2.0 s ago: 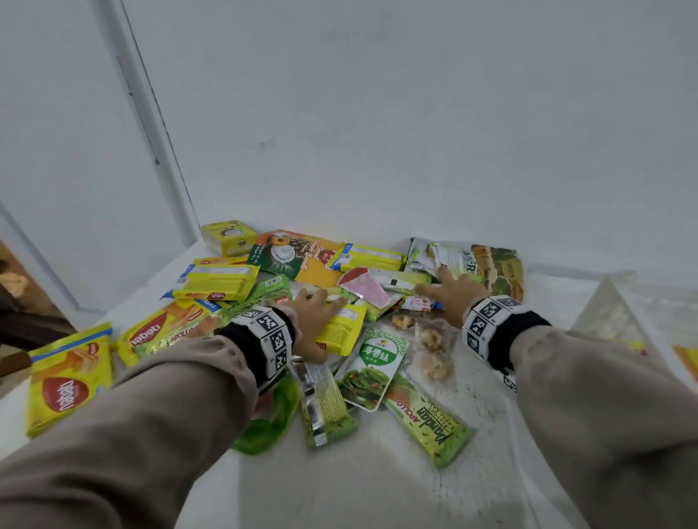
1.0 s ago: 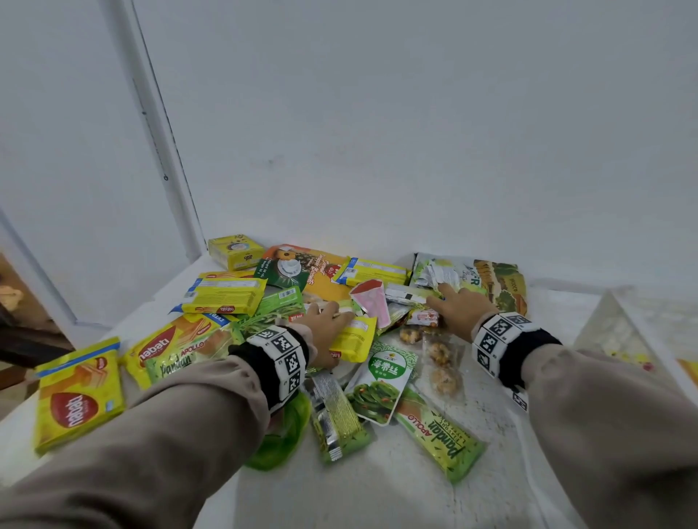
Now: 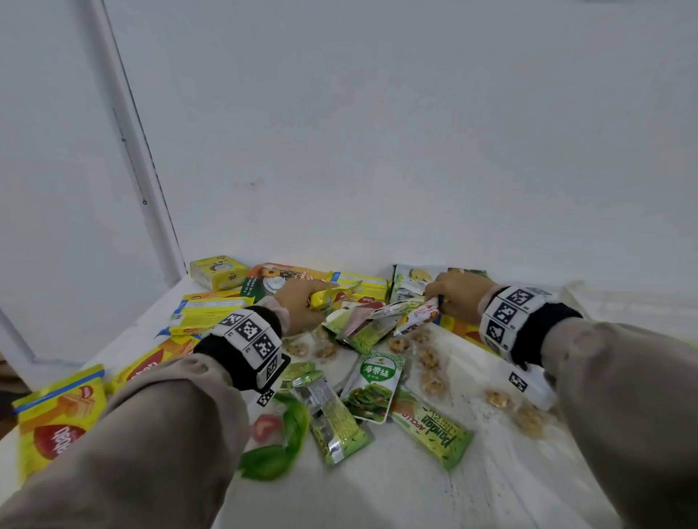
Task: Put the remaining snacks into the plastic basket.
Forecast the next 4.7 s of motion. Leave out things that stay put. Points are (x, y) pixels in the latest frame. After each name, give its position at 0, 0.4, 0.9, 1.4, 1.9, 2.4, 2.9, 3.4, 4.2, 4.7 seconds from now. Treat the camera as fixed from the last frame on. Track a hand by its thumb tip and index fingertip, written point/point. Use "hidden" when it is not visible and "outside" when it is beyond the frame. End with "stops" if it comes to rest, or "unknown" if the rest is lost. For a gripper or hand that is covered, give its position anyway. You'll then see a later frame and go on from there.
yellow Nabati wafer pack: (330, 296) (332, 276) (359, 233) (552, 162) outside outside outside outside outside outside
yellow Nabati wafer pack: (460, 326) (473, 324) (515, 312) outside outside outside outside stops
green vegetable snack packet: (286, 322) (294, 323) (320, 285) (485, 242) outside outside outside (679, 376) stops
small white and red snack packet: (419, 315) (419, 304) (436, 279) (619, 254) outside outside hidden hidden hidden hidden
left hand: (324, 311)/(338, 285) (324, 297)/(328, 284) (352, 260)/(366, 223) (577, 209)/(596, 149) outside outside outside outside (645, 371)/(607, 319) (621, 364)/(604, 318)
right hand: (437, 301)/(426, 300) (435, 294)/(426, 287) (464, 262)/(447, 254) (690, 241)/(644, 217) outside outside outside outside outside outside

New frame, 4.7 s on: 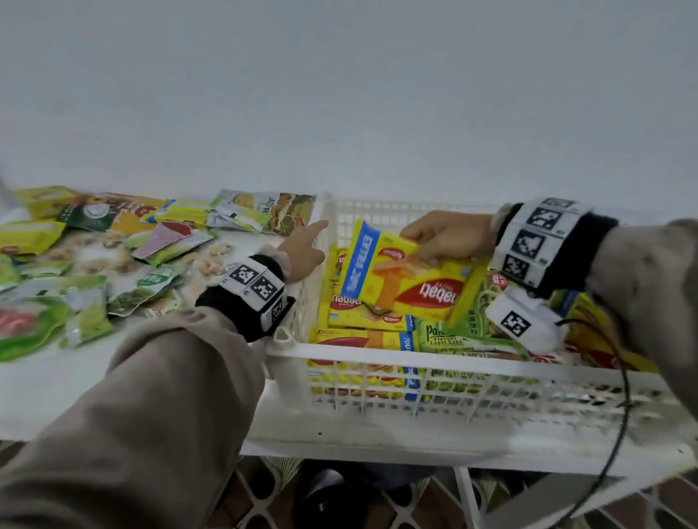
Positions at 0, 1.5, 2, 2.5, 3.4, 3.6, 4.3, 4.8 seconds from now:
yellow Nabati wafer pack: (409, 278) (384, 269) (376, 327) (367, 337) stops
yellow Nabati wafer pack: (600, 335) (600, 335) (600, 335) (600, 335) (600, 335) (600, 335) (610, 338) (651, 323)
green vegetable snack packet: (395, 268) (395, 268) (395, 268) (395, 268) (447, 245) (450, 279) stops
right hand: (414, 272)/(405, 275) (398, 233)/(412, 223) (388, 316)/(422, 329) (389, 320)/(423, 313) (452, 231)/(460, 212) (486, 236)/(493, 215) (580, 320)/(571, 282) (623, 242)/(600, 246)

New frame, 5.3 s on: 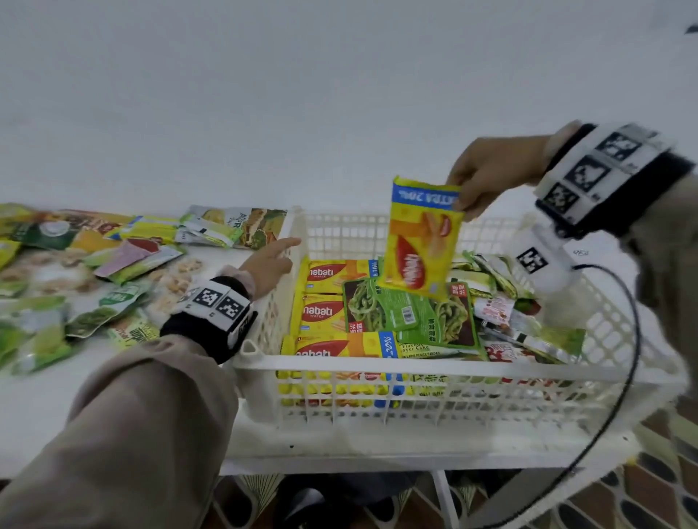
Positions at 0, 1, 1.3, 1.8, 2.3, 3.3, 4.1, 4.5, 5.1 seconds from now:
yellow Nabati wafer pack: (421, 238) (351, 314) (351, 314) (345, 314) (336, 308) hidden (324, 301) stops
green vegetable snack packet: (384, 308) (390, 278) (430, 256) (421, 262) stops
small white and red snack packet: (493, 311) (493, 311) (493, 311) (493, 311) (493, 311) (493, 311) (511, 281) (522, 263) (490, 338)
green Pandan cake packet: hidden hidden hidden hidden hidden hidden hidden (522, 220) (500, 331)
left hand: (287, 264)/(301, 238) (287, 262)/(300, 235) (287, 262)/(301, 235) (286, 262)/(302, 236) (288, 262)/(303, 237) (511, 280)/(511, 244) (507, 288)/(526, 274) (525, 232)/(538, 219) (489, 339)/(510, 346)
right hand: (454, 208)/(448, 209) (393, 265)/(379, 257) (431, 225)/(418, 213) (352, 350)/(314, 303) (336, 312)/(315, 285) (548, 253)/(551, 222) (540, 248)/(522, 242) stops

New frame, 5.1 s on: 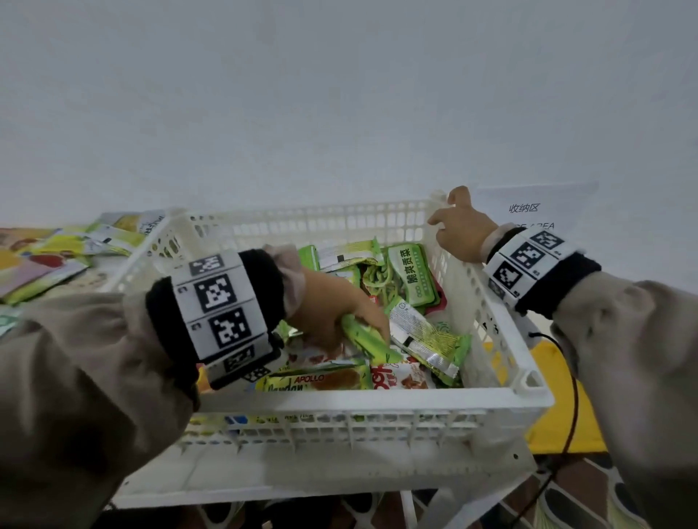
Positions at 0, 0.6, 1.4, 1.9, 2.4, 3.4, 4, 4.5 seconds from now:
green vegetable snack packet: hidden hidden hidden (343, 294) (345, 260) (403, 281) (400, 282) (409, 278)
small white and red snack packet: (322, 354) (294, 373) stops
green Pandan cake packet: (366, 338) (359, 361) stops
green Pandan cake packet: (428, 341) (429, 347) (414, 366) stops
left hand: (342, 352)/(378, 355) (422, 325)/(447, 305) (326, 282)/(354, 283) (327, 301)/(328, 302) (340, 236)/(337, 226) (369, 269)/(395, 256) (338, 248)/(360, 246) (385, 299)/(410, 266)

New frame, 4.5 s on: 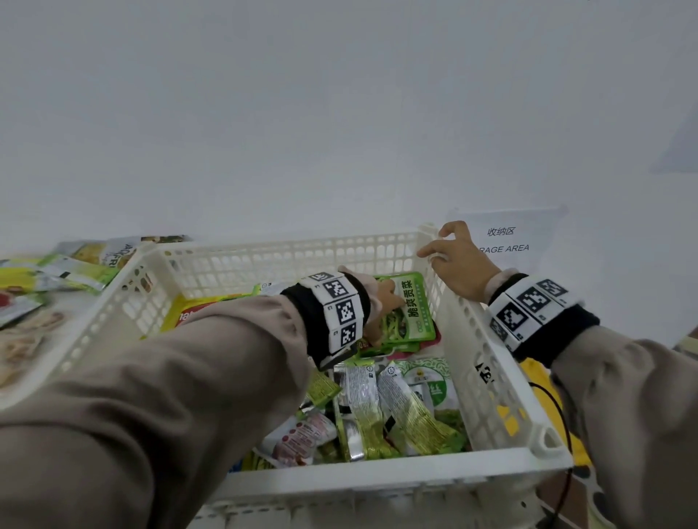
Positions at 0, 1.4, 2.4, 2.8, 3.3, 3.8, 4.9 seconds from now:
green Pandan cake packet: hidden (287, 288) hidden hidden hidden (303, 295) (305, 299)
left hand: (378, 336)/(401, 298) (244, 286)/(263, 274) (395, 273)/(426, 233) (403, 333)/(386, 302) (408, 287)/(397, 261) (280, 309)/(289, 285) (298, 285)/(319, 261)

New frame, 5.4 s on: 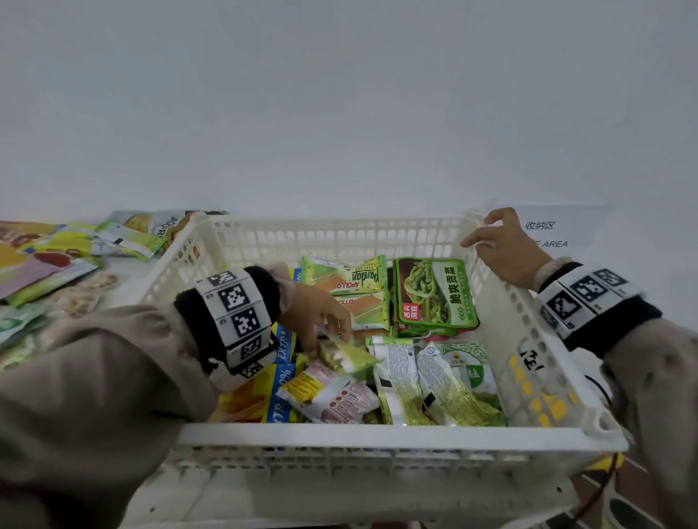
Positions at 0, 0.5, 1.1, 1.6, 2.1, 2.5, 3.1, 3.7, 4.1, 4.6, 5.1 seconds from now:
green Pandan cake packet: (397, 382) (397, 382) (397, 382) (397, 382) (397, 382) (397, 382) (397, 382) (399, 378) (368, 259) (330, 329) (330, 329)
green Pandan cake packet: (344, 352) (349, 317) (349, 269) (346, 320) (350, 318) (356, 336) (356, 336) (353, 339) stops
left hand: (318, 353)/(346, 340) (357, 320)/(351, 303) (343, 272)/(343, 235) (347, 301)/(385, 300) (336, 333)/(326, 304) (354, 353)/(349, 321) (387, 343)/(400, 314) (391, 359)/(408, 328) (348, 269)/(357, 246) (291, 264)/(325, 251) (351, 276)/(346, 259)

